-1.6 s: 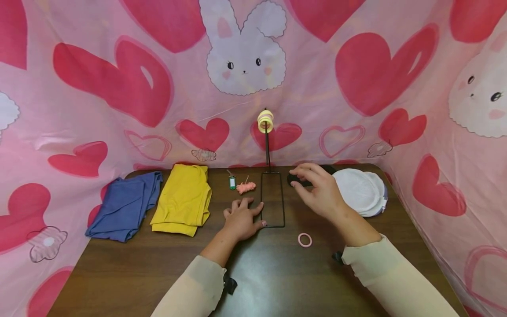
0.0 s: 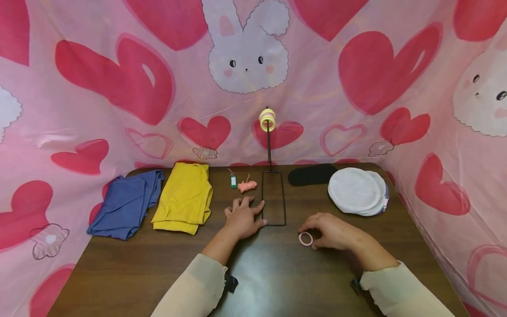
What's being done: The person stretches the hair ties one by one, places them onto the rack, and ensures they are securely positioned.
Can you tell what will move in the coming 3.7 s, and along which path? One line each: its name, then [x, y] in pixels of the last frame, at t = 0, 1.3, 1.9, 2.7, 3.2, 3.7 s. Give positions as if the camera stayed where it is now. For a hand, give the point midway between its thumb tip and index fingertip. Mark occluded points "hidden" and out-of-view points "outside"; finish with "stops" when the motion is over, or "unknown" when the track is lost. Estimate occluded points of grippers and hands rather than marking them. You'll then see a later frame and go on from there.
pink hair tie: [306, 239] [287, 223] [275, 200] [269, 175] [270, 161] [270, 147]
right hand: [307, 241] [289, 225] [278, 202] [275, 178] [276, 162] [276, 149]

